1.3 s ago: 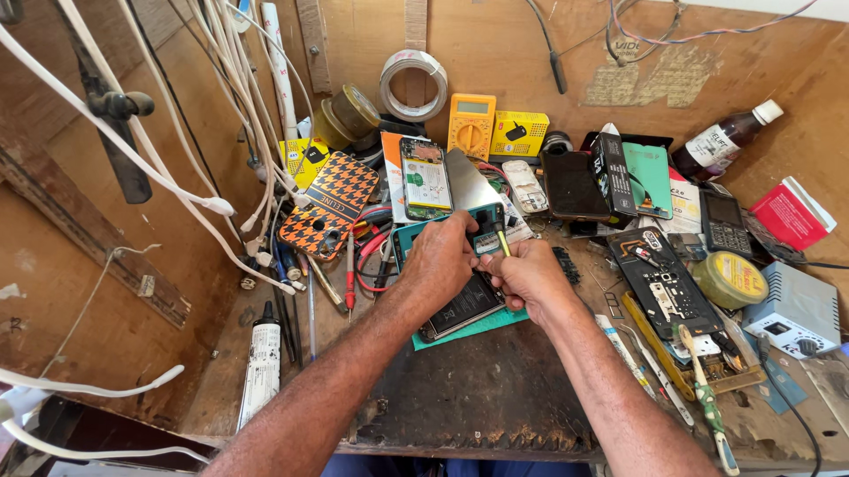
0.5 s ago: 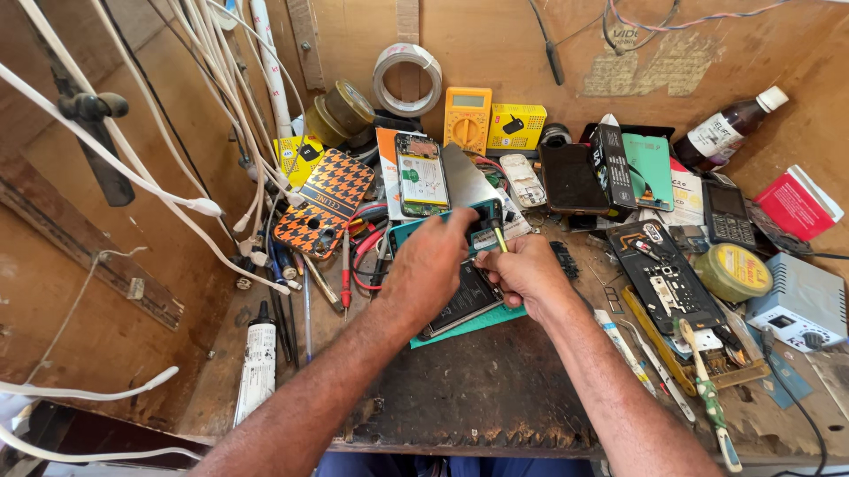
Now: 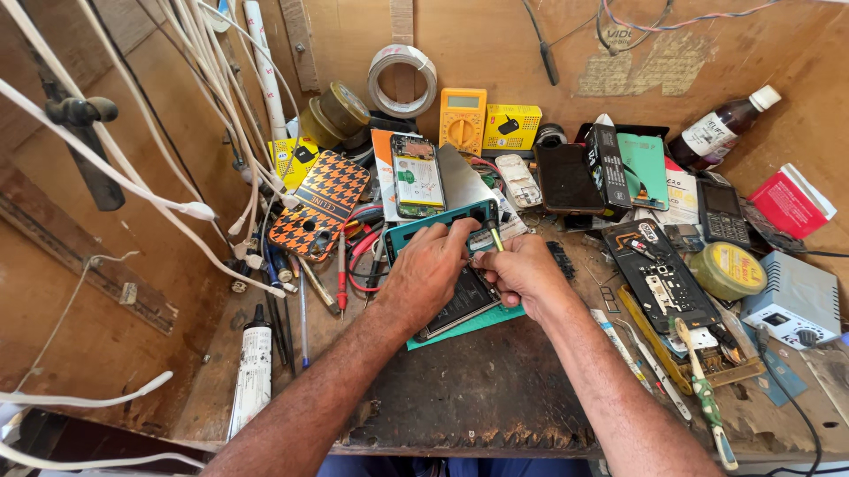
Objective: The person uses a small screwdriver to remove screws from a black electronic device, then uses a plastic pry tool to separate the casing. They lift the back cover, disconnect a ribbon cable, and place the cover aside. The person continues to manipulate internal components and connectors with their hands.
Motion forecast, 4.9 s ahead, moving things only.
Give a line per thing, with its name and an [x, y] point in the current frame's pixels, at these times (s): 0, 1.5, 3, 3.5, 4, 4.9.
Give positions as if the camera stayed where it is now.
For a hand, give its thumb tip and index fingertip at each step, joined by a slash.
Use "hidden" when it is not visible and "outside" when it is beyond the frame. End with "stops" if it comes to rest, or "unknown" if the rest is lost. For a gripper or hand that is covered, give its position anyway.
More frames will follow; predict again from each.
small yellow screwdriver: [496, 238] [510, 238] [499, 239] [491, 239] [516, 241] [541, 239]
left hand: [460, 260]/[474, 225] [452, 260]/[476, 223] [447, 272]/[464, 241] [444, 294]/[459, 274] [445, 300]/[458, 280] [464, 312]/[470, 286]
right hand: [476, 257]/[487, 266] [490, 251]/[491, 260] [477, 257]/[484, 269] [475, 260]/[488, 266] [502, 250]/[502, 252] [537, 225]/[516, 244]

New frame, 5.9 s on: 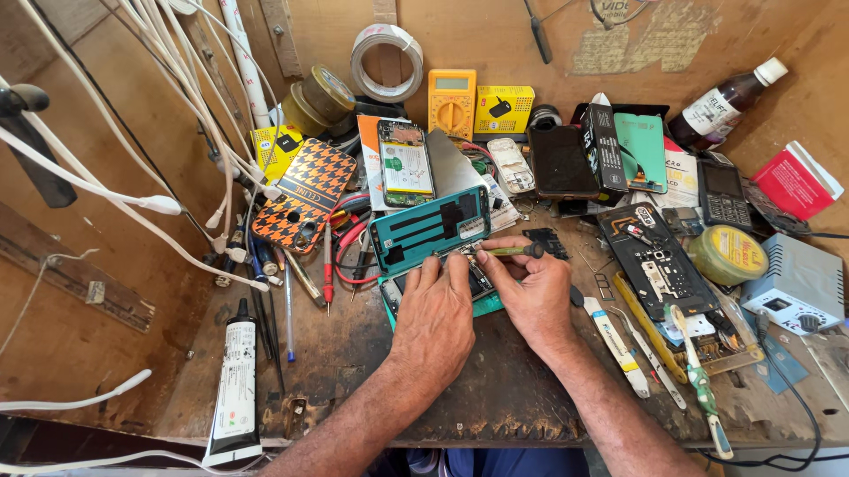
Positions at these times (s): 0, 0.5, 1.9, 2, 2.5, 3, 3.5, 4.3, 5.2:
small yellow screwdriver: [508, 252] [509, 254] [509, 255] [509, 255] [509, 256] [515, 253] [508, 256] [530, 227] [546, 240]
right hand: [485, 256]/[484, 247] [484, 257]/[483, 249] [485, 258]/[484, 250] [485, 258]/[484, 251] [484, 259]/[483, 250] [488, 256]/[488, 244] [483, 260]/[483, 249] [536, 232]/[541, 233] [484, 279]/[478, 249]

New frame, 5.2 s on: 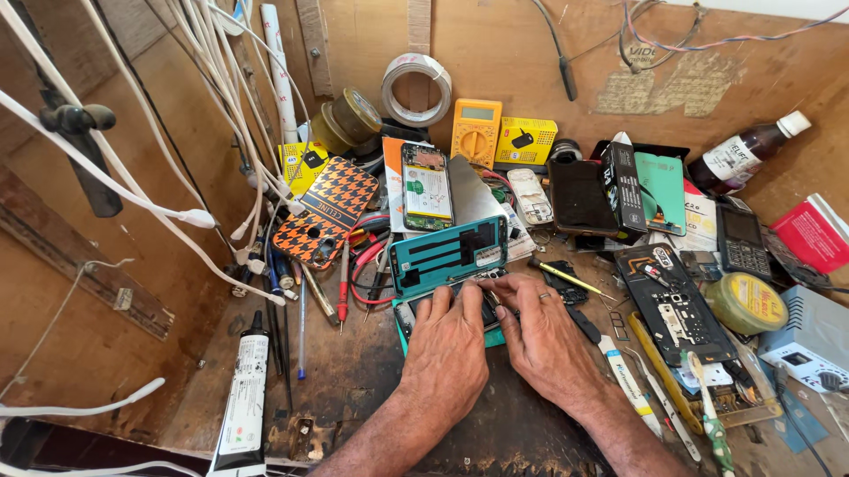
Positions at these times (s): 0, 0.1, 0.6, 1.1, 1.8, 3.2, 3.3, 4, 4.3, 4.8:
left hand: [472, 334]/[474, 296] [469, 336]/[473, 299] [404, 264]/[391, 233] [404, 246]/[406, 232] [403, 246]/[406, 232] [410, 273]/[392, 227] [414, 275]/[399, 232] [465, 327]/[464, 297] [455, 334]/[466, 296] [458, 334]/[467, 297]
right hand: [503, 313]/[499, 282] [498, 312]/[495, 281] [500, 309]/[492, 285] [498, 309]/[485, 283] [501, 303]/[482, 283] [502, 310]/[482, 286] [502, 310]/[482, 286] [506, 311]/[490, 281] [510, 306]/[493, 278] [504, 318]/[490, 287]

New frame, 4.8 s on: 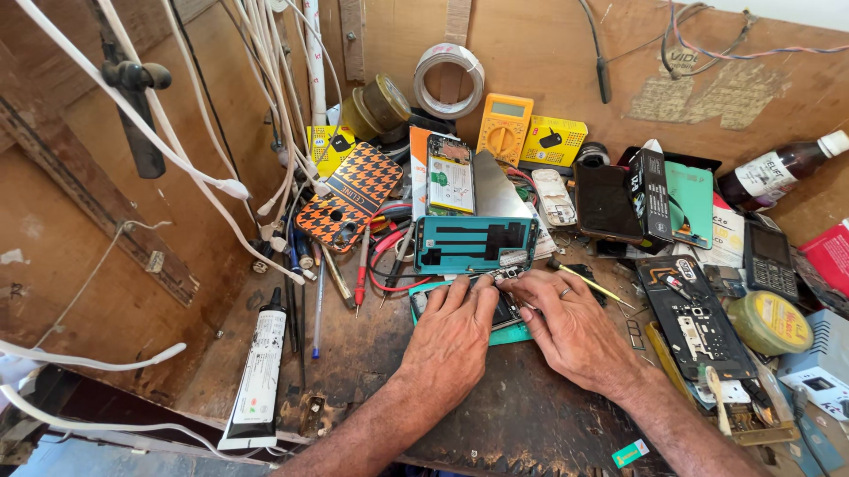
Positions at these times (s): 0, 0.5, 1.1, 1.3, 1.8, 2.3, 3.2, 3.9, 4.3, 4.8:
left hand: [476, 326]/[487, 290] [471, 331]/[488, 289] [473, 332]/[487, 294] [474, 331]/[486, 295] [477, 333]/[487, 297] [480, 331]/[488, 297] [472, 307]/[475, 287] [486, 251]/[483, 250] [467, 258]/[470, 258] [478, 260]/[475, 261]
right hand: [523, 314]/[512, 282] [523, 313]/[509, 281] [518, 312]/[511, 274] [515, 308]/[512, 272] [529, 306]/[531, 275] [514, 317]/[508, 279] [520, 312]/[505, 279] [547, 287]/[554, 266] [546, 289]/[553, 271] [538, 295]/[545, 274]

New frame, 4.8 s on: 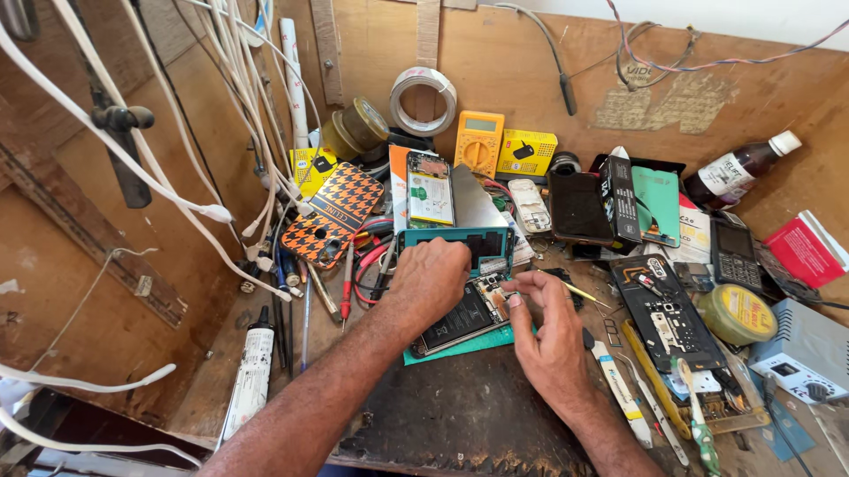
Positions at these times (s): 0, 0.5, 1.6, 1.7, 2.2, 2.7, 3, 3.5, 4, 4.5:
left hand: [460, 270]/[458, 271] [462, 272]/[454, 276] [465, 279]/[459, 277] [464, 274]/[463, 269] [469, 274]/[467, 272] [472, 276]/[466, 276] [471, 278]/[462, 280] [470, 283]/[459, 289] stops
right hand: [518, 300]/[523, 279] [514, 301]/[520, 282] [482, 269]/[485, 287] [482, 270]/[486, 289] [482, 274]/[485, 288] [482, 277]/[485, 288] [483, 277]/[488, 288] [503, 277]/[507, 279] [502, 286]/[509, 282] [495, 279]/[498, 282]

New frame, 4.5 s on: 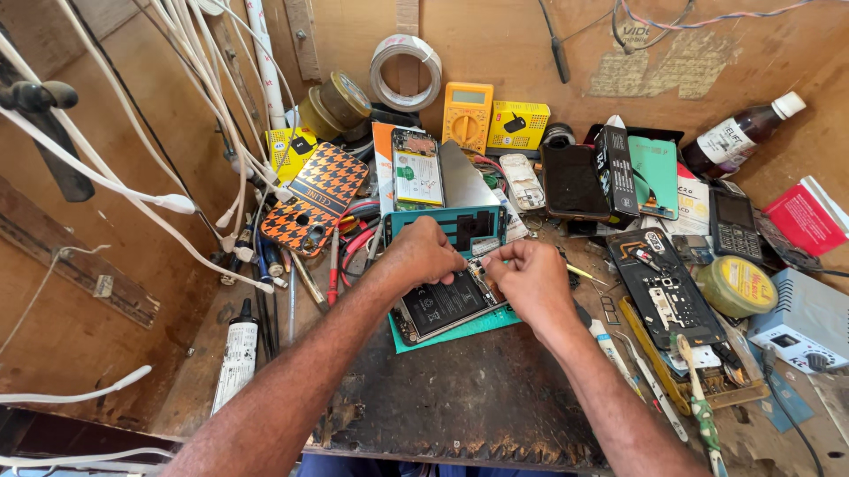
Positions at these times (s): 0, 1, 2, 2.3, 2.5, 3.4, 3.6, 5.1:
teal phone back cover: [447, 229] [447, 229] [441, 233] [446, 235] [449, 241] [455, 248] [455, 255] [458, 259]
left hand: [463, 266]/[449, 272] [457, 263]/[445, 270] [399, 227]/[393, 212] [402, 234]/[398, 221] [413, 245]/[410, 233] [420, 280]/[417, 261] [420, 290]/[420, 270] [421, 295]/[421, 275]
right hand: [485, 260]/[487, 263] [467, 259]/[472, 271] [467, 259]/[472, 272] [465, 261]/[471, 272] [464, 266]/[473, 274] [505, 258]/[507, 254] [501, 276]/[504, 263] [493, 294]/[488, 281]

